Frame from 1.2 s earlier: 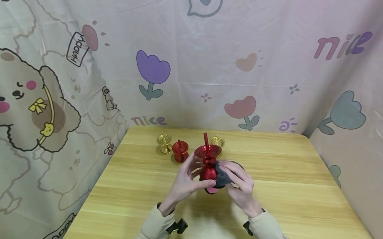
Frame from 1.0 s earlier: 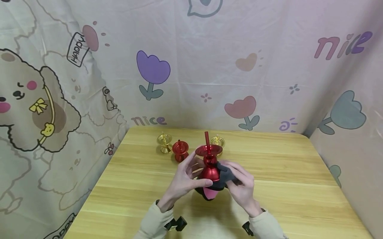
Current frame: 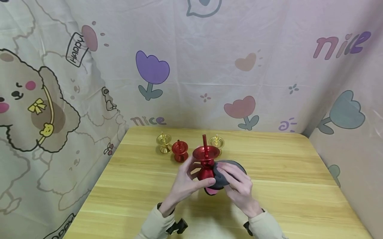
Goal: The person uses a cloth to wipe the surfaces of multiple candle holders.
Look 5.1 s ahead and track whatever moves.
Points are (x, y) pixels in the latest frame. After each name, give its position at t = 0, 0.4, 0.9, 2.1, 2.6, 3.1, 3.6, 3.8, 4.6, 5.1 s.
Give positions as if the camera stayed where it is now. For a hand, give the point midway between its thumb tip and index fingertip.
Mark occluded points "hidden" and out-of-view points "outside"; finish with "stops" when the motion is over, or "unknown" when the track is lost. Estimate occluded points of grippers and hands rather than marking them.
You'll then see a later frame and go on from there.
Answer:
red metal candle holder: (206, 162) (209, 163) (209, 162) (230, 153) (242, 150) (242, 147) stops
gray and pink cloth: (221, 176) (223, 179) (223, 179) (253, 187) (259, 190) (261, 190) (259, 190) (258, 190) (254, 188) (254, 188)
left hand: (208, 166) (206, 164) (205, 163) (224, 155) (237, 155) (235, 152) (235, 152) (233, 153) (212, 143) (215, 144)
right hand: (218, 173) (219, 172) (220, 172) (266, 174) (272, 176) (273, 176) (273, 177) (271, 177) (265, 177) (265, 177)

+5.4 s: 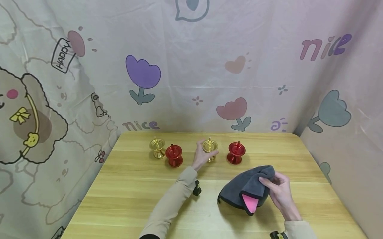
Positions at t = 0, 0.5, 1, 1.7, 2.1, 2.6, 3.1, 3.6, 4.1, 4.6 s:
gold metal candle holder: (209, 149) (208, 161) (206, 167) (208, 173) (209, 171) (210, 176) (212, 177) (210, 177) stops
gray and pink cloth: (248, 189) (247, 178) (235, 168) (229, 171) (226, 174) (227, 181) (230, 181) (228, 183) (229, 181) (227, 186)
left hand: (208, 147) (207, 154) (206, 159) (207, 163) (211, 164) (217, 174) (219, 176) stops
right hand: (258, 177) (255, 164) (244, 154) (229, 155) (222, 161) (216, 176) (222, 171) (216, 175) (221, 170) (214, 177)

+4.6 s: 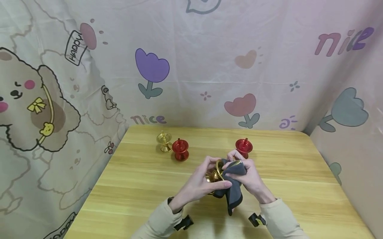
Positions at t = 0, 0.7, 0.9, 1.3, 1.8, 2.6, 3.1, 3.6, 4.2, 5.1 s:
gray and pink cloth: (233, 182) (233, 182) (234, 183) (230, 178) (222, 180) (229, 173) stops
left hand: (223, 174) (224, 174) (224, 175) (219, 169) (213, 164) (218, 170) (212, 174) (212, 175) (214, 175) (210, 173)
right hand: (221, 173) (220, 173) (223, 171) (222, 166) (218, 174) (226, 168) stops

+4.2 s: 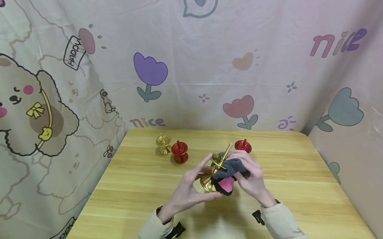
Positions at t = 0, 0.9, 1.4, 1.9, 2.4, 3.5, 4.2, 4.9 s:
gray and pink cloth: (229, 173) (229, 172) (229, 172) (228, 171) (227, 171) (229, 171) (228, 166) (222, 178)
left hand: (213, 177) (209, 174) (209, 175) (209, 174) (209, 175) (208, 175) (204, 171) (206, 172)

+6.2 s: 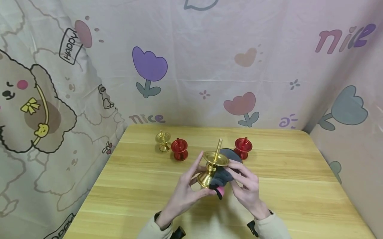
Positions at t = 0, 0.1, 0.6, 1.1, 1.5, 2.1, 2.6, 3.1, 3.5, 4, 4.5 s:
gold metal candle holder: (212, 167) (212, 168) (213, 166) (215, 170) (215, 171) (212, 176) (210, 172) (212, 174) (213, 174) (215, 177) (216, 173)
gray and pink cloth: (223, 174) (224, 175) (224, 176) (225, 181) (225, 181) (226, 190) (224, 187) (222, 198) (228, 182) (230, 187) (230, 185)
left hand: (205, 173) (205, 172) (203, 170) (208, 175) (208, 178) (203, 180) (202, 176) (205, 180) (203, 177) (207, 180) (208, 175)
right hand: (223, 173) (223, 172) (224, 170) (223, 173) (224, 173) (220, 179) (219, 175) (219, 178) (225, 170) (229, 169) (232, 168)

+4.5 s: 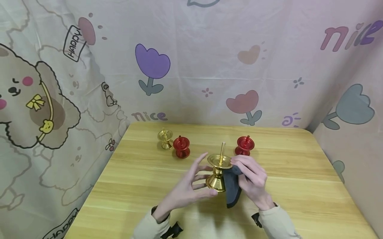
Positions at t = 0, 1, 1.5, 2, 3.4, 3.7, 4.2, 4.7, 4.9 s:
gold metal candle holder: (218, 171) (215, 170) (211, 166) (211, 166) (216, 164) (214, 165) (211, 161) stops
gray and pink cloth: (232, 183) (229, 180) (224, 175) (224, 174) (229, 178) (228, 179) (224, 175) (224, 176) (226, 180)
left hand: (210, 173) (208, 169) (205, 167) (205, 166) (206, 166) (206, 167) (203, 165) stops
right hand: (234, 166) (225, 166) (221, 170) (221, 167) (225, 163) (224, 165) (223, 167) (221, 173) (221, 168)

